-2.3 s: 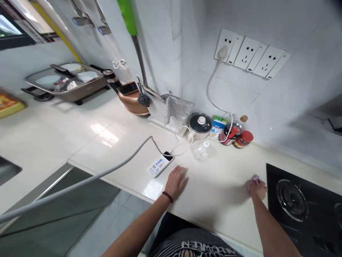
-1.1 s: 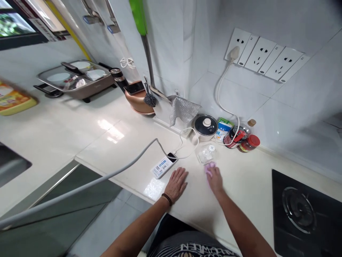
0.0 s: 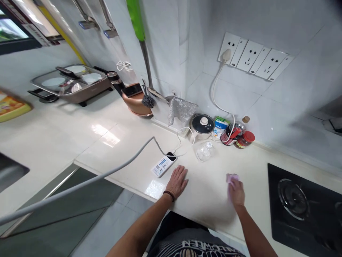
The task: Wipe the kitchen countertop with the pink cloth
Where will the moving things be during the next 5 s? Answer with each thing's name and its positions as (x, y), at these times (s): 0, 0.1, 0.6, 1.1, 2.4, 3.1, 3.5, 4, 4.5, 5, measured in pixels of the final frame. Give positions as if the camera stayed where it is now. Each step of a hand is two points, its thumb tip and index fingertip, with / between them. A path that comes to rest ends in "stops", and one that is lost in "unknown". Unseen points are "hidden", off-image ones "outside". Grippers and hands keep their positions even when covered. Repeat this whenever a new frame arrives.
pink cloth: (232, 181) (249, 191) (204, 185) (258, 218) (211, 195) (251, 211) (206, 190) (184, 163) (179, 185) (172, 183)
clear plastic bottle with white cap: (205, 151) (205, 151) (205, 151) (205, 151) (205, 151) (205, 151) (205, 151) (205, 151) (207, 152) (218, 168)
left hand: (185, 180)/(187, 170) (185, 179)/(187, 170) (185, 179)/(187, 170) (185, 179)/(188, 169) (185, 180)/(188, 170) (193, 185)/(196, 177) (209, 199)/(213, 188) (183, 171)/(187, 162) (183, 191)/(186, 183) (174, 188)/(179, 177)
right hand: (231, 185)/(231, 181) (247, 193)/(249, 190) (205, 193)/(202, 188) (255, 218)/(256, 215) (208, 203)/(207, 196) (248, 207)/(249, 206) (215, 193)/(210, 190) (222, 203)/(222, 199) (201, 160)/(218, 151) (217, 176)/(220, 161)

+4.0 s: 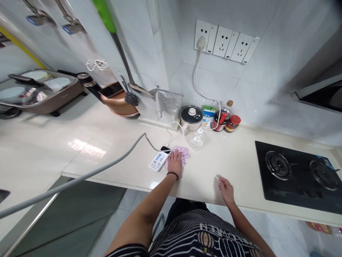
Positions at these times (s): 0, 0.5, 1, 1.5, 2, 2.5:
pink cloth: (180, 155) (179, 174) (171, 175) (177, 173) (190, 153) (208, 153)
clear plastic bottle with white cap: (197, 139) (199, 139) (211, 152) (220, 167) (249, 170) (248, 171)
left hand: (180, 162)/(182, 153) (183, 179)/(185, 172) (174, 178)/(177, 168) (185, 178)/(185, 167) (195, 158)/(196, 151) (212, 158)/(212, 150)
right hand: (220, 181)/(219, 179) (195, 148)/(210, 137) (211, 159)/(213, 145) (223, 175)/(225, 161) (245, 172)/(257, 171) (244, 172)/(257, 171)

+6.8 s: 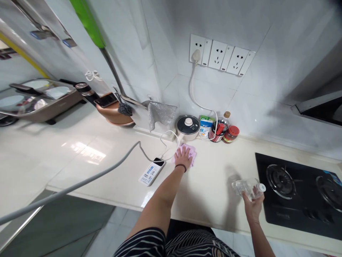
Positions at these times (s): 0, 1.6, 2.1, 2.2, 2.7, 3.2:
pink cloth: (185, 154) hidden (207, 193) (214, 195) (179, 150) (217, 160)
clear plastic bottle with white cap: hidden (218, 188) (246, 184) (249, 187) stops

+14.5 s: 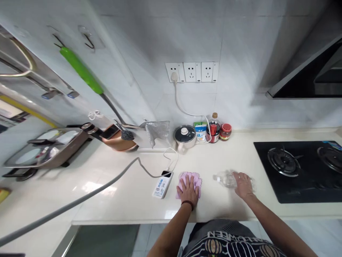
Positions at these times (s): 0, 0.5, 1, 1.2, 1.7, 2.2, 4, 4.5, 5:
pink cloth: (189, 184) (189, 184) (224, 190) (229, 190) (217, 155) (229, 188) (188, 197) (192, 179) (194, 188)
clear plastic bottle with white cap: (230, 180) (247, 173) (255, 177) stops
left hand: (196, 187)/(192, 176) (196, 186)/(192, 176) (232, 198)/(230, 184) (237, 200)/(238, 187) (224, 158)/(220, 150) (237, 198)/(237, 184) (195, 202)/(192, 188) (199, 185)/(196, 173) (203, 194)/(200, 181)
right hand: (239, 187)/(233, 174) (243, 179)/(250, 167) unknown

